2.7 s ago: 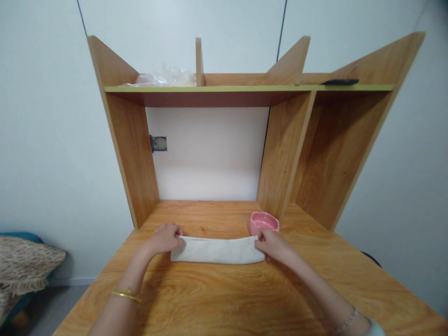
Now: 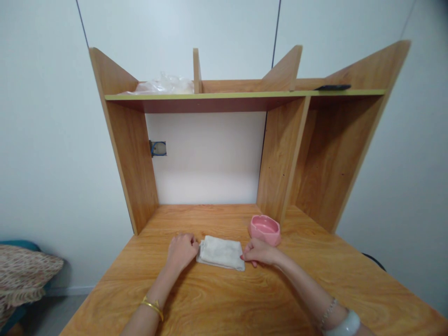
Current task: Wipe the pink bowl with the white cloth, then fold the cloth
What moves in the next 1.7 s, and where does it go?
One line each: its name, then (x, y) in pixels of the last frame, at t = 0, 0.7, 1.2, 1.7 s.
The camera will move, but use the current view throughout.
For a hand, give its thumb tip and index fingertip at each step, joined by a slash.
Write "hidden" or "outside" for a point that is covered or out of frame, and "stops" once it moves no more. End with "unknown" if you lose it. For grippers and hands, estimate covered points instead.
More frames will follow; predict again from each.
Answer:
white cloth: (221, 253) (274, 256) stops
left hand: (193, 242)/(193, 247) (194, 244)/(195, 249) (197, 247)/(201, 248) (205, 250)/(210, 240)
right hand: (243, 259)/(251, 265) (299, 258)/(308, 263) (274, 241)/(269, 235) (222, 264)/(225, 246)

